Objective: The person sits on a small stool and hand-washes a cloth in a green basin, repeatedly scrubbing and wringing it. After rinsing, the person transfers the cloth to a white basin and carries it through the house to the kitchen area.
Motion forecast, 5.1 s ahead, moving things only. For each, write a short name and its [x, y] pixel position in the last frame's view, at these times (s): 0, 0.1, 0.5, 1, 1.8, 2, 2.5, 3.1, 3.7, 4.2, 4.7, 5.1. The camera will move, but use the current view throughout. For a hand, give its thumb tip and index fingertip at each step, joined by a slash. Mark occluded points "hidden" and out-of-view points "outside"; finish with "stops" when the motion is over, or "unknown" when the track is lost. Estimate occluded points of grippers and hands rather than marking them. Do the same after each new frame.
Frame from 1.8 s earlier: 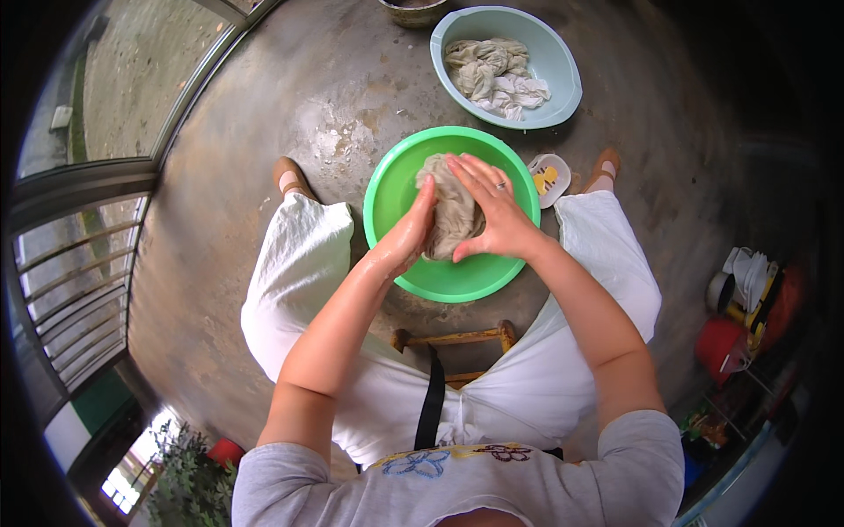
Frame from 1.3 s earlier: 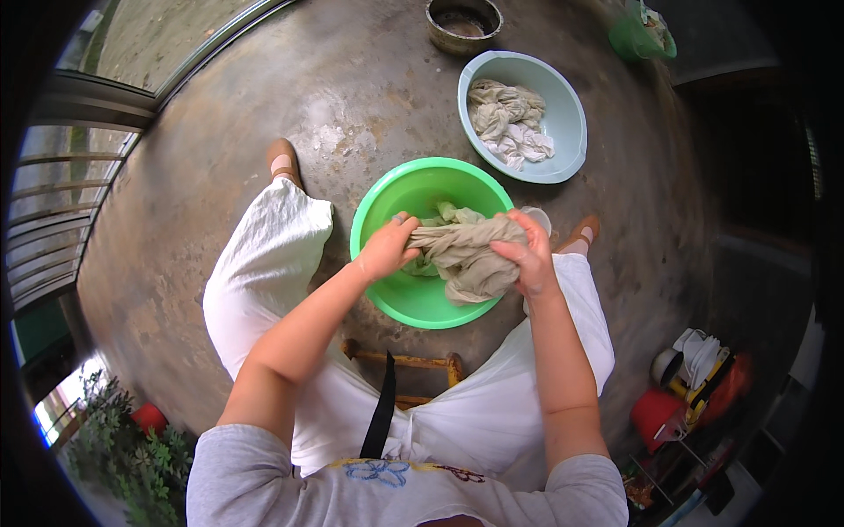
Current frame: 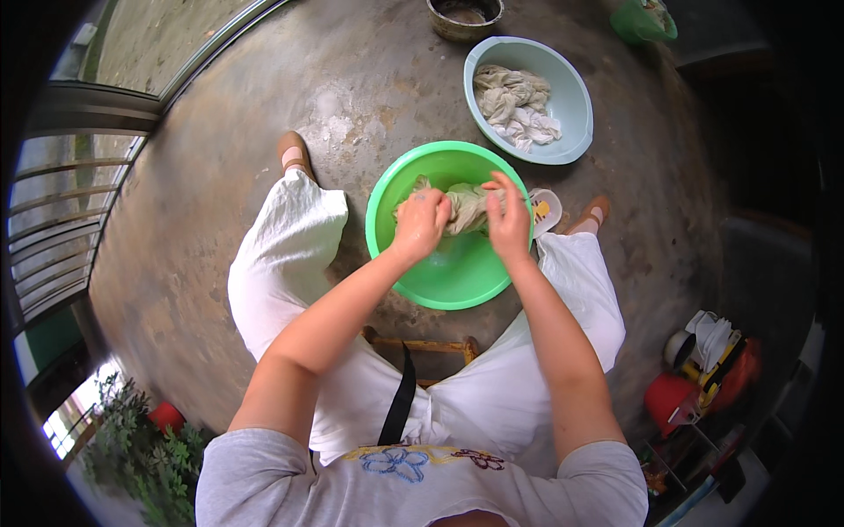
wet beige cloth: [462, 208] [449, 208] [444, 234] [451, 253] [461, 219] [449, 203] [447, 244] [450, 255] [458, 222] [452, 216] [457, 217] [462, 231]
left hand: [446, 212]/[440, 202] [446, 240]/[442, 204] [429, 252]/[428, 212] [426, 266]/[423, 261] [442, 238]/[436, 212] [445, 231]/[437, 204] [428, 243]/[426, 224] [434, 258]/[433, 253] [429, 208]/[437, 218] [443, 217]/[435, 194] [432, 241]/[420, 217] [443, 231]/[445, 185]
right hand: [483, 201]/[493, 179] [459, 230]/[464, 194] [440, 259]/[440, 210] [445, 257]/[444, 254] [470, 241]/[476, 214] [462, 236]/[458, 197] [447, 246]/[450, 227] [442, 253]/[444, 254] [479, 230]/[482, 209] [484, 257]/[479, 235] [500, 224]/[511, 222] [488, 263]/[498, 265]

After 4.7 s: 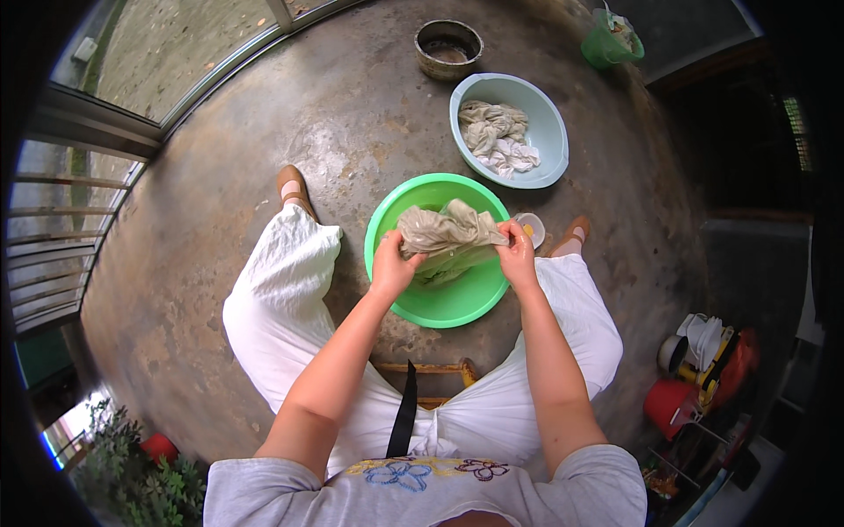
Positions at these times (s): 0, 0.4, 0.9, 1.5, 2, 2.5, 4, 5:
wet beige cloth: [448, 237] [454, 249] [446, 257] [445, 251] [436, 251] [434, 283] [511, 154] [437, 274]
left hand: [427, 261]/[414, 240] [435, 252]/[436, 210] [423, 251]/[423, 248] [418, 265]/[414, 230] [424, 250]/[414, 240] [428, 266]/[425, 268] [659, 229]/[619, 122] [420, 269]/[421, 259]
right hand: [488, 241]/[497, 238] [480, 274]/[490, 274] [482, 305]/[472, 284] [470, 269]/[479, 253] [439, 254]/[448, 239] [435, 275]/[443, 260] [453, 236]/[460, 211] [444, 265]/[440, 253]

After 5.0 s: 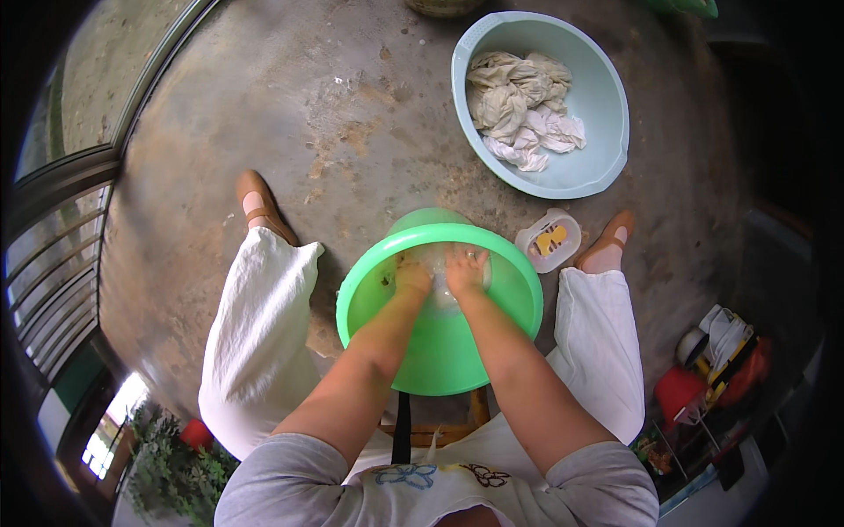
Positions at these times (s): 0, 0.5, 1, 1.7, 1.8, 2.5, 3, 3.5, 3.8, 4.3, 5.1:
wet beige cloth: [444, 274] [443, 262] [455, 409] [438, 257] [436, 265] [443, 277] [458, 317] [439, 266] [440, 274] [434, 272] [422, 317]
left hand: [424, 270]/[426, 253] [439, 275]/[435, 226] [434, 393]/[444, 374] [421, 252]/[413, 242] [420, 251]/[415, 245] [437, 307]/[439, 285] [444, 314]/[445, 282] [433, 287]/[432, 240] [421, 275]/[421, 266] [429, 238]/[427, 227] [402, 302]/[421, 289]
right hand: [453, 265]/[448, 247] [454, 266]/[454, 235] [473, 422]/[472, 425] [450, 261]/[452, 244] [449, 260]/[451, 249] [474, 308]/[469, 286] [489, 324]/[483, 290] [445, 287]/[440, 240] [445, 273]/[447, 258] [445, 253]/[450, 238] [383, 367]/[422, 324]

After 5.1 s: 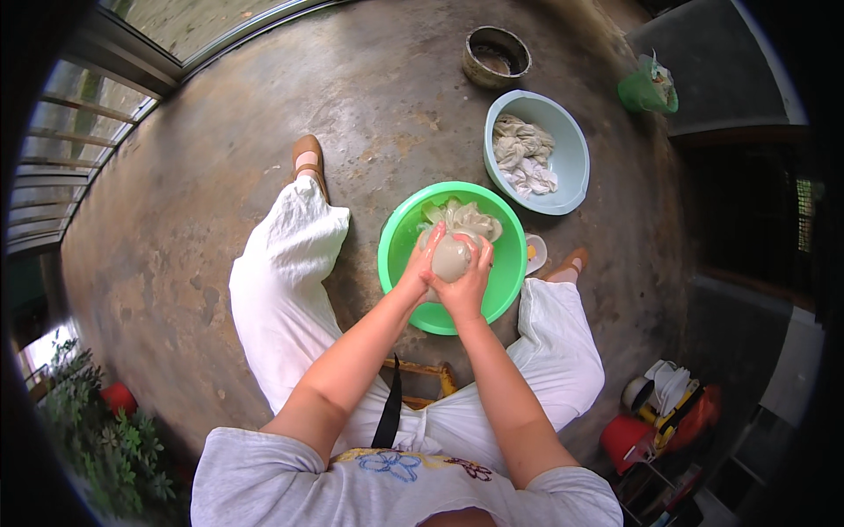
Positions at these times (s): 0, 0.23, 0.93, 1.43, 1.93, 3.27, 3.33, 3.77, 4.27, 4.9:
wet beige cloth: [456, 240] [451, 239] [453, 240] [434, 278] [448, 254] [461, 253] [459, 257] [440, 253] [433, 283] [442, 255]
left hand: [443, 229]/[451, 232] [448, 228]/[446, 226] [445, 241]/[429, 223] [435, 264]/[426, 257] [438, 230]/[423, 228] [467, 234]/[453, 245] [464, 232]/[449, 243] [435, 246]/[417, 229] [434, 261]/[423, 260] [436, 265]/[425, 263]
right hand: [419, 273]/[462, 236] [442, 243]/[470, 230] [463, 234]/[477, 227] [440, 260]/[451, 252] [461, 225]/[463, 226] [479, 231]/[470, 237] [478, 231]/[468, 238] [441, 254]/[457, 242] [426, 268]/[437, 269] [446, 256]/[452, 263]

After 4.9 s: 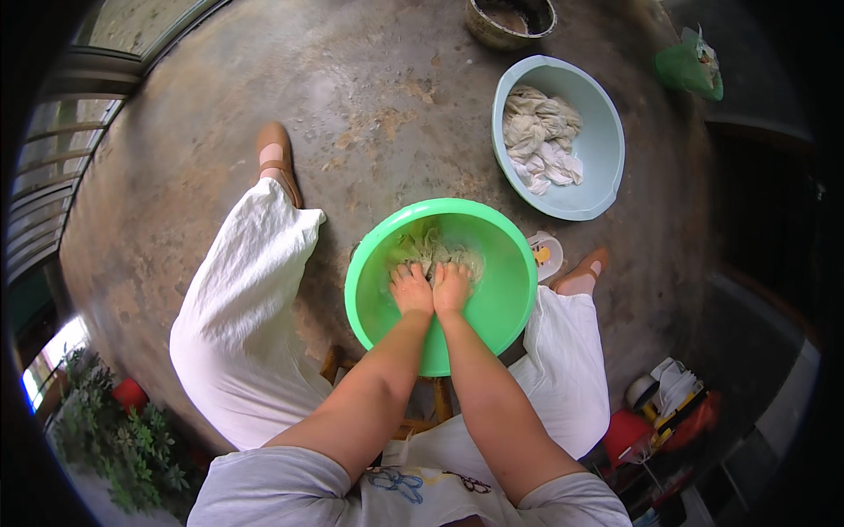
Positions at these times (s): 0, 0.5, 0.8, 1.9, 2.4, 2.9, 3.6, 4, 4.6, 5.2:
wet beige cloth: [435, 258] [434, 279] [437, 246] [439, 259] [442, 265] [438, 271] [436, 242] [433, 255] [432, 308] [488, 276]
left hand: [428, 269]/[415, 266] [428, 251]/[421, 244] [418, 240]/[396, 220] [425, 220]/[396, 236] [430, 258]/[415, 246] [439, 233]/[442, 249] [428, 238]/[397, 229] [440, 238]/[426, 218] [417, 232]/[458, 258] [448, 288]/[463, 285]
right hand: [439, 261]/[446, 268] [442, 239]/[445, 238] [453, 244]/[463, 240] [437, 266]/[444, 273] [446, 240]/[450, 244] [441, 274]/[445, 265] [459, 236]/[471, 235] [440, 248]/[456, 251] [436, 378]/[422, 351] [554, 246]/[553, 224]

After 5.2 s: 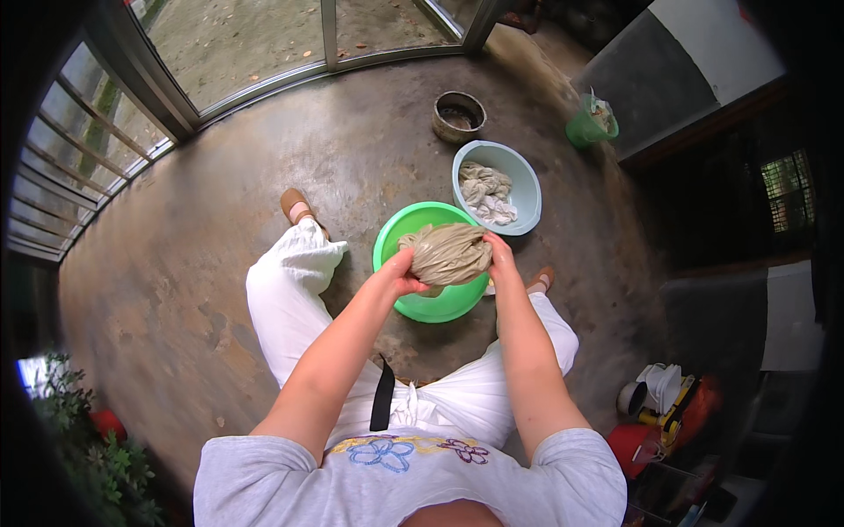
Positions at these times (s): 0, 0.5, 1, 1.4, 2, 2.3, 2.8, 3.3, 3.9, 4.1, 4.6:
wet beige cloth: [447, 253] [438, 263] [433, 263] [423, 273] [423, 264] [429, 262] [411, 256] [418, 261] [435, 245] [443, 246] [433, 266]
left hand: [425, 245]/[433, 249] [414, 250]/[430, 261] [445, 282]/[438, 255] [430, 302]/[411, 290] [411, 252]/[433, 258] [411, 264]/[435, 276] [386, 244]/[389, 255] [417, 243]/[404, 249] [429, 233]/[406, 223] [449, 239]/[430, 223] [447, 259]/[448, 242]
right hand: [483, 234]/[481, 227] [485, 248]/[448, 233] [437, 224]/[437, 222] [427, 244]/[433, 246] [463, 264]/[431, 246] [469, 237]/[439, 230] [426, 225]/[429, 221] [444, 236]/[432, 242] [452, 247]/[455, 239] [468, 239]/[459, 235] [435, 246]/[412, 241]

